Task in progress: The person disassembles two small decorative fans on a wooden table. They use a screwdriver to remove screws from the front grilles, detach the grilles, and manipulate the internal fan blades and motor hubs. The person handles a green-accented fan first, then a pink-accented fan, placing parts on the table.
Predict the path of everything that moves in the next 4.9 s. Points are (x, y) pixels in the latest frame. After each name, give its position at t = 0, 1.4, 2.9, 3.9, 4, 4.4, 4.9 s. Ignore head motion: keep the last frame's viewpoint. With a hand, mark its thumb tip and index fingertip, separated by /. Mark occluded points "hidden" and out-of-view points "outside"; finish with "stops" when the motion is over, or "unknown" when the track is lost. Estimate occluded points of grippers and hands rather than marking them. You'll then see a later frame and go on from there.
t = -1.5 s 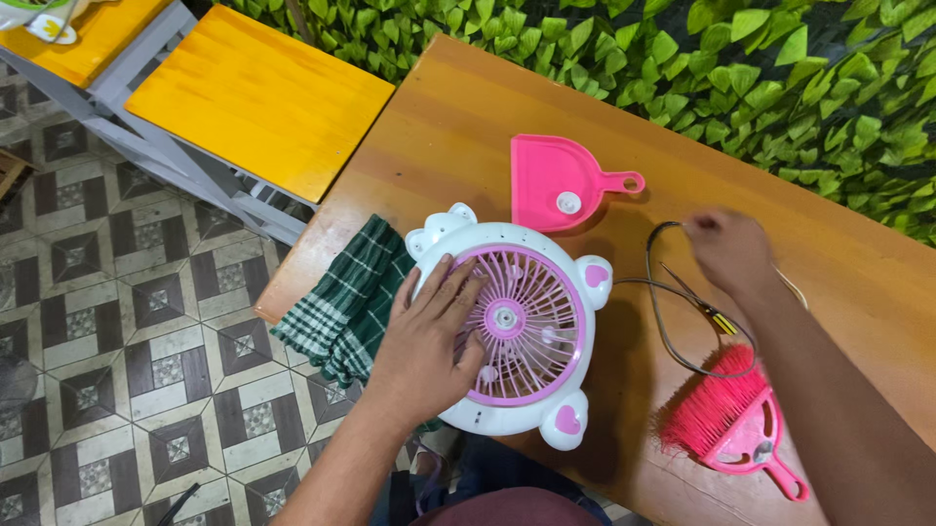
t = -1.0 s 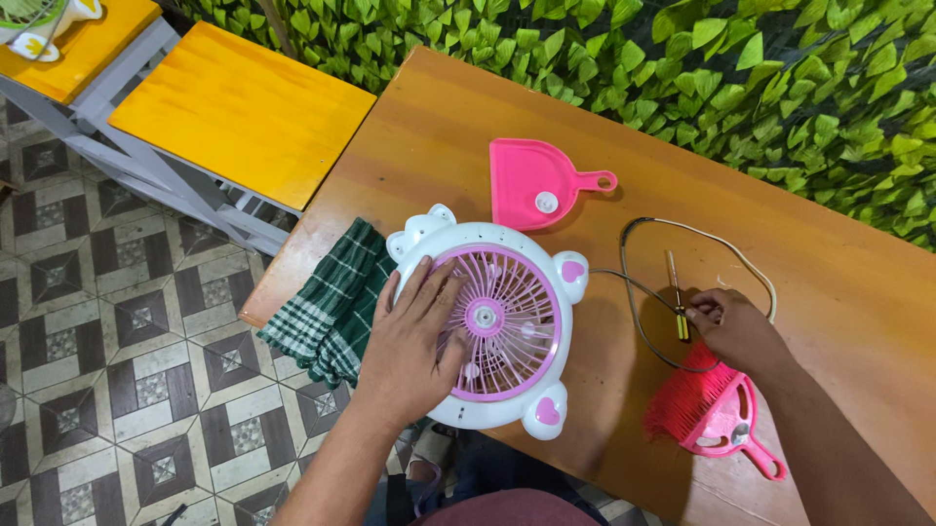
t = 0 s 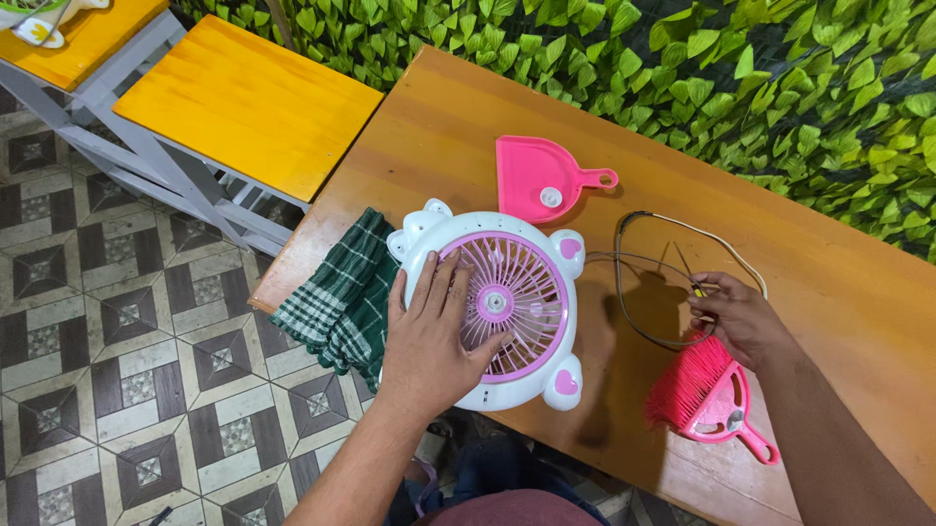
yellow and black screwdriver: (695, 283) (581, 279) hidden hidden (501, 299) hidden hidden
left hand: (507, 337)/(461, 266) (502, 347)/(459, 272) (504, 343)/(455, 275) (505, 345)/(454, 274) (505, 344)/(454, 275) (502, 344)/(454, 271) (479, 313)/(480, 287)
right hand: (693, 295)/(693, 279) (571, 276)/(575, 270) (500, 298)/(551, 286) (506, 312)/(528, 267) (506, 301)/(538, 285) (495, 294)/(531, 269) (495, 281)/(531, 267)

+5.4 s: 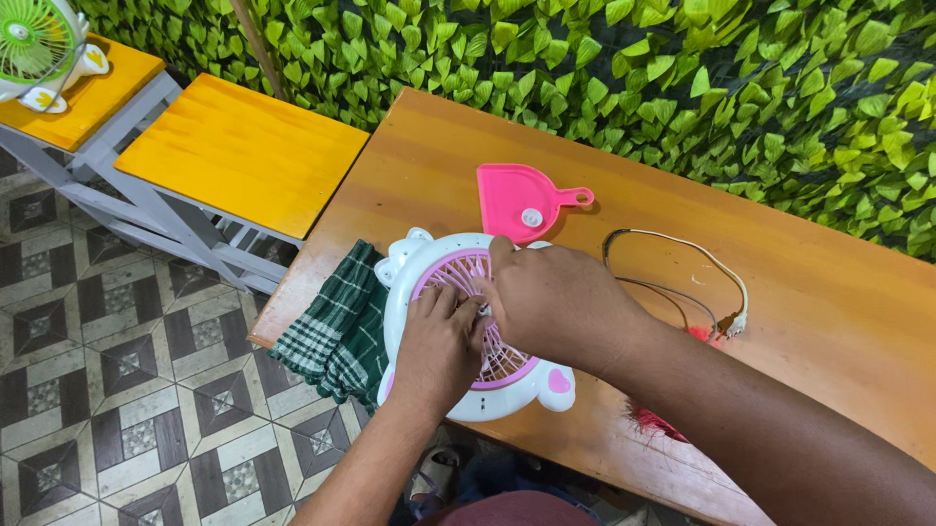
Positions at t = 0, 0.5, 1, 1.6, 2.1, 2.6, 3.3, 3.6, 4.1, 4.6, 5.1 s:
yellow and black screwdriver: hidden hidden hidden hidden (522, 299) (536, 282) hidden hidden hidden hidden hidden
left hand: (484, 323)/(480, 298) (482, 325)/(478, 296) (483, 326)/(476, 292) (488, 321)/(483, 290) (487, 334)/(488, 293) (503, 318)/(497, 279) (490, 360)/(453, 309) (494, 362)/(452, 305) (492, 352)/(459, 300) stops
right hand: (489, 292)/(517, 275) (485, 286)/(504, 270) (484, 279)/(497, 261) (548, 240)/(550, 238) (500, 323)/(506, 301) (503, 301)/(504, 291) (546, 198)/(557, 192) (545, 206)/(556, 200) (524, 279)/(523, 265) (494, 318)/(488, 291) (490, 313)/(496, 285)

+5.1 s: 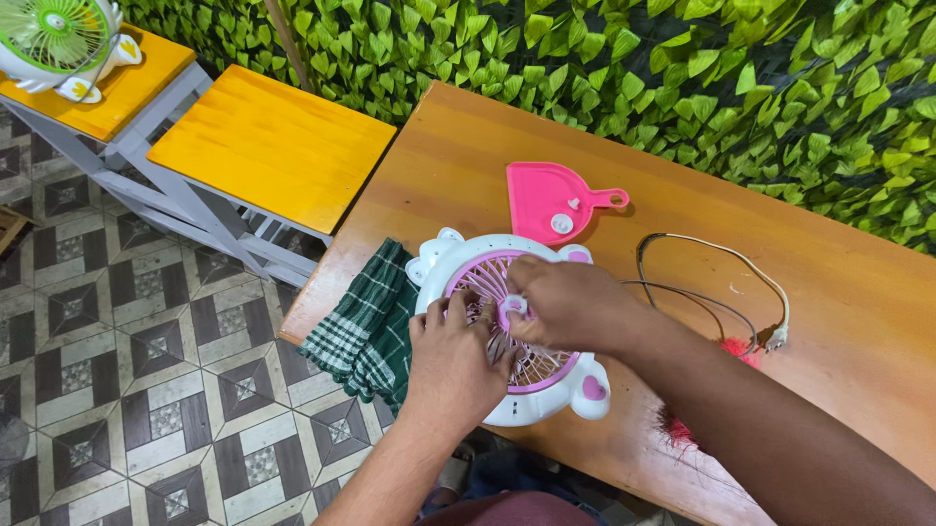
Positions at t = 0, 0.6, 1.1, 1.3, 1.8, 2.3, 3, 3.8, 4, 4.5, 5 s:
round pink fan grille: (510, 319) (510, 319) (510, 319) (510, 319) (510, 319) (519, 322) (514, 323) (643, 319) (631, 316) (653, 327) (653, 327)
yellow and black screwdriver: hidden hidden hidden hidden (602, 315) (596, 333) (605, 311) (717, 349) (695, 345) (753, 292) (589, 305)
small white plastic ring: (513, 305) (574, 207) (552, 205) (549, 209) (554, 218) stops
left hand: (513, 358)/(488, 306) (515, 366)/(469, 299) (515, 365)/(470, 297) (514, 363)/(469, 298) (518, 371)/(464, 297) (502, 360)/(444, 301) (516, 367)/(464, 303) (516, 376)/(477, 313) stops
right hand: (516, 320)/(523, 292) (569, 217)/(586, 203) (551, 209)/(564, 201) (548, 213)/(564, 187) (572, 323)/(595, 299) (577, 330)/(594, 313) (578, 310)/(575, 315) (691, 340)/(696, 355) (678, 338)/(686, 365) (780, 273)/(750, 293) (582, 310)/(584, 305)

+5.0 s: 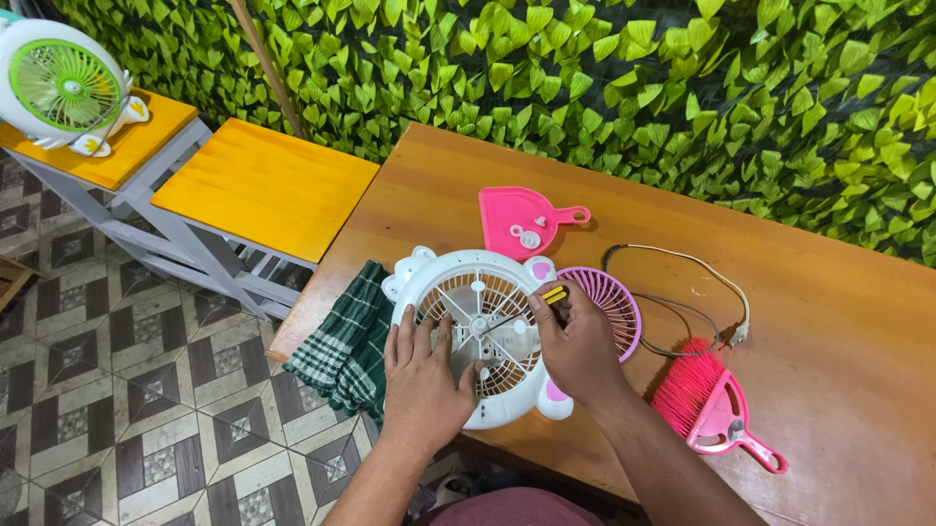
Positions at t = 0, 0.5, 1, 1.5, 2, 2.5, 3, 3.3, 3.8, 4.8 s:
yellow and black screwdriver: (538, 301) (517, 303) hidden hidden hidden hidden hidden hidden hidden hidden
left hand: (476, 367)/(442, 318) (475, 367)/(439, 316) (468, 355)/(457, 324) (467, 351)/(457, 331) (469, 348)/(467, 338) (467, 346)/(468, 330) (468, 351)/(470, 330) (465, 352)/(469, 330) (462, 351)/(463, 332) (468, 346)/(464, 331)
right hand: (531, 305)/(535, 302) (507, 307)/(518, 302) (466, 312)/(480, 292) (474, 329)/(484, 299) (475, 344)/(471, 323) (481, 350)/(470, 311) (470, 346)/(468, 302) (462, 341)/(460, 307) (482, 334)/(475, 308) (484, 329)/(473, 298)

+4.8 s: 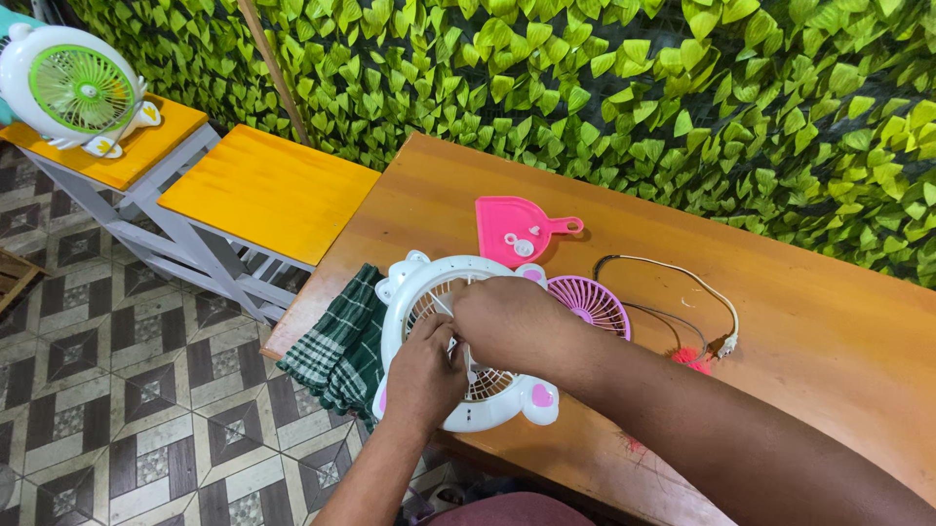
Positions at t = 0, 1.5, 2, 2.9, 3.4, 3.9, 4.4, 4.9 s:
yellow and black screwdriver: hidden (487, 302) (600, 317) (620, 348) (623, 352) (630, 351) (610, 334) (552, 313)
left hand: (464, 347)/(460, 333) (469, 347)/(460, 339) (480, 343)/(472, 338) (478, 339)/(470, 332) (484, 341)/(467, 334) (491, 334)/(469, 327) (488, 346)/(472, 331) (464, 357)/(471, 322)
right hand: (479, 331)/(470, 300) (484, 296)/(493, 280) (595, 305)/(598, 308) (618, 339)/(617, 341) (622, 342)/(622, 343) (629, 342)/(628, 342) (605, 324)/(604, 328) (545, 306)/(546, 309)

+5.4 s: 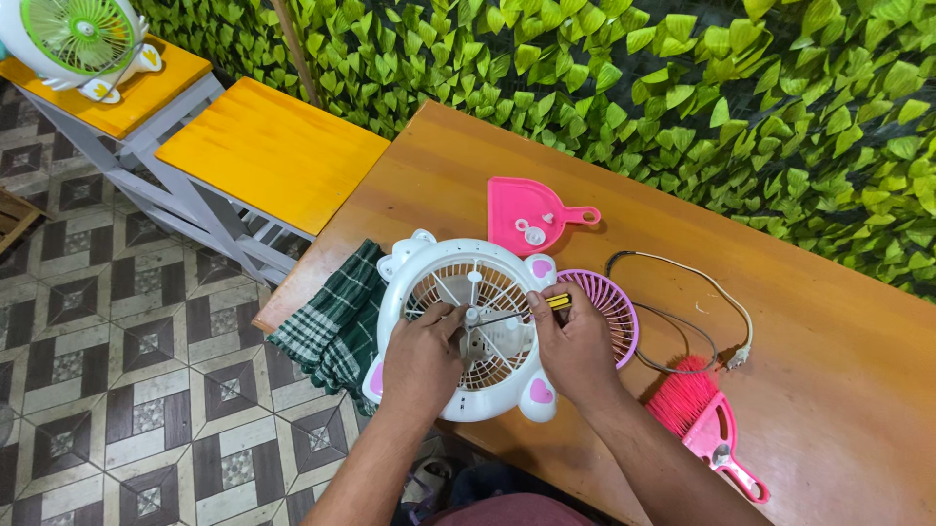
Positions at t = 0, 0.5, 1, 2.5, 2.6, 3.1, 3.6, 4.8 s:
white bear-shaped fan with pink paws: (465, 327) (462, 327) (463, 329) (480, 313) (479, 313) (477, 318) (472, 311) (459, 317)
yellow and black screwdriver: (537, 308) (512, 304) (483, 300) (631, 333) (631, 329) (611, 313) (635, 285) (528, 277)
left hand: (474, 356)/(466, 311) (457, 353)/(460, 312) (468, 338)/(457, 322) (490, 312)/(470, 315) (488, 311)/(468, 314) (483, 312)/(469, 315) (395, 294)/(392, 301) (459, 351)/(449, 306)
right hand: (527, 297)/(535, 302) (468, 304)/(484, 291) (480, 317)/(483, 287) (626, 332)/(631, 332) (625, 328)/(628, 328) (606, 308)/(606, 308) (640, 279)/(643, 284) (516, 275)/(524, 277)

